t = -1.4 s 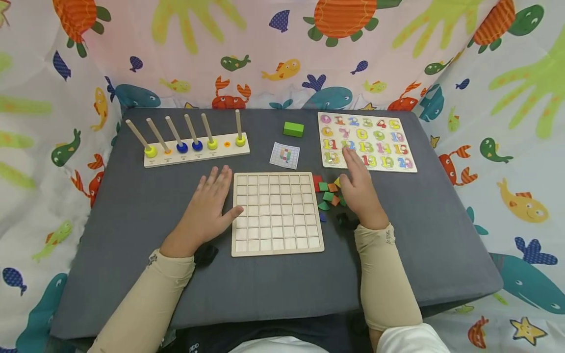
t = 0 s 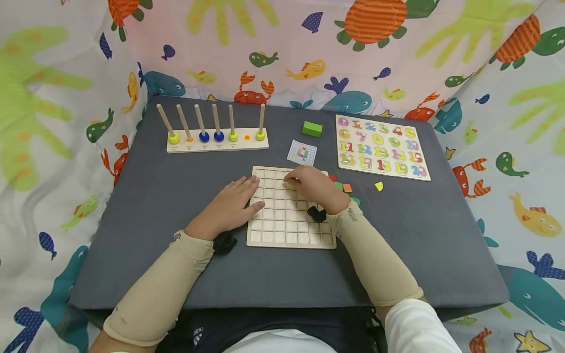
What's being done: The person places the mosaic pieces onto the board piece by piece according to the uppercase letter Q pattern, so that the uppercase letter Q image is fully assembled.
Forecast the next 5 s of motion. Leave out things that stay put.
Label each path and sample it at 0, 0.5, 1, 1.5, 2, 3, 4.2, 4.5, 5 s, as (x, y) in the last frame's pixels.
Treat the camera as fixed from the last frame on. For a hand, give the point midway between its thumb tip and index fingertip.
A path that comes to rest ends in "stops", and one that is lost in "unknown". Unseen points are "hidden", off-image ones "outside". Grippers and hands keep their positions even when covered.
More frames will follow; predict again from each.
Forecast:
red square tile: (333, 178) (333, 178) (333, 178) (333, 178) (334, 185) (302, 178) (291, 183) stops
yellow quarter-circle tile: (379, 186) (379, 186) (379, 186) (379, 186) (379, 186) (379, 186) (377, 185) (371, 185) (307, 188)
right hand: (288, 183) (279, 183) (284, 179) (335, 180) (334, 185) (306, 176) (377, 183) (369, 186) (310, 189)

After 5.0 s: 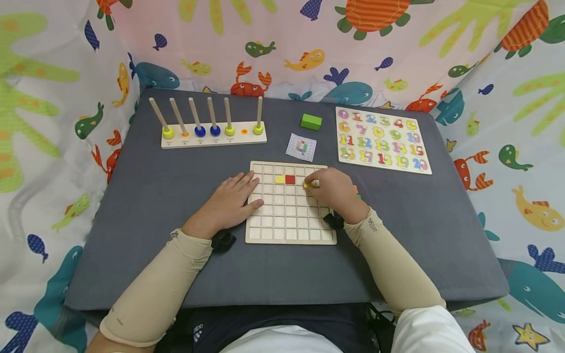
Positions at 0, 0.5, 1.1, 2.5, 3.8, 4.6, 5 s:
orange square tile: (353, 188) (353, 188) (353, 188) (354, 189) (279, 188) stops
right hand: (309, 185) (309, 180) (354, 192) (355, 190) (280, 195) (349, 190) (351, 202)

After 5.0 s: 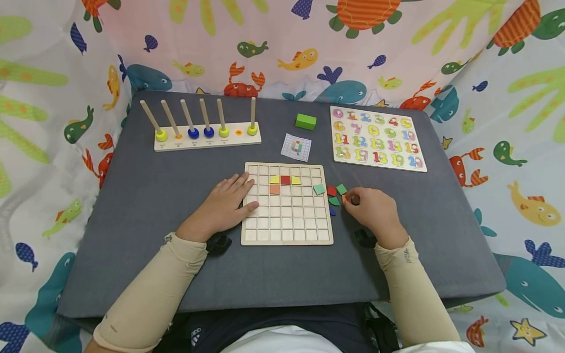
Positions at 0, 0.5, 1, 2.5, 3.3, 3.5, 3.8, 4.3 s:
orange square tile: (344, 199) (341, 196) (274, 200) stops
green square tile: (342, 189) (342, 189) (342, 189) (341, 189) (340, 188) (339, 186) (300, 195) (296, 188)
right hand: (346, 201) (340, 200) (280, 205) (339, 190) (341, 189) (338, 188) (304, 196) (335, 173)

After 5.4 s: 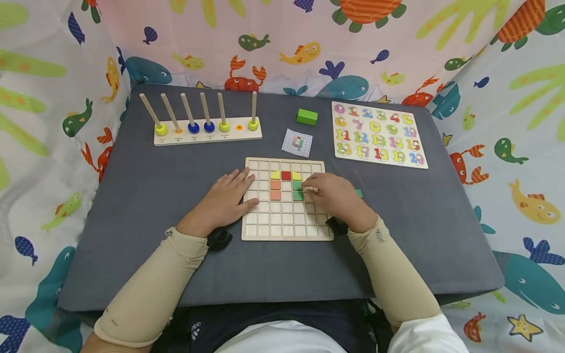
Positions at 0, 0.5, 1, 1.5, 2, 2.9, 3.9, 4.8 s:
green quarter-circle tile: (358, 193) (356, 195) (349, 197) (326, 194) (299, 207) stops
green quarter-circle tile: (334, 197) (334, 197) (334, 197) (334, 197) (334, 197) (334, 197) (294, 200) (273, 211)
right hand: (316, 185) (360, 195) (352, 195) (328, 195) (302, 209) (341, 195) (299, 202) (280, 214)

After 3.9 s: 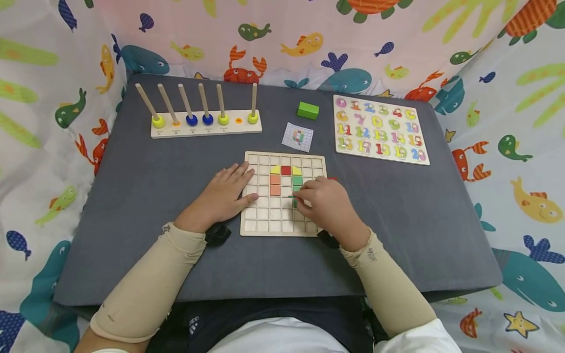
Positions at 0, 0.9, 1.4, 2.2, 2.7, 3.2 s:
green quarter-circle tile: (294, 196) (273, 207) (273, 199) stops
red square tile: (334, 179) (334, 179) (334, 179) (332, 180) (299, 192) (286, 201)
right hand: (299, 198) (279, 210) (277, 205) (336, 189) (306, 195) unknown

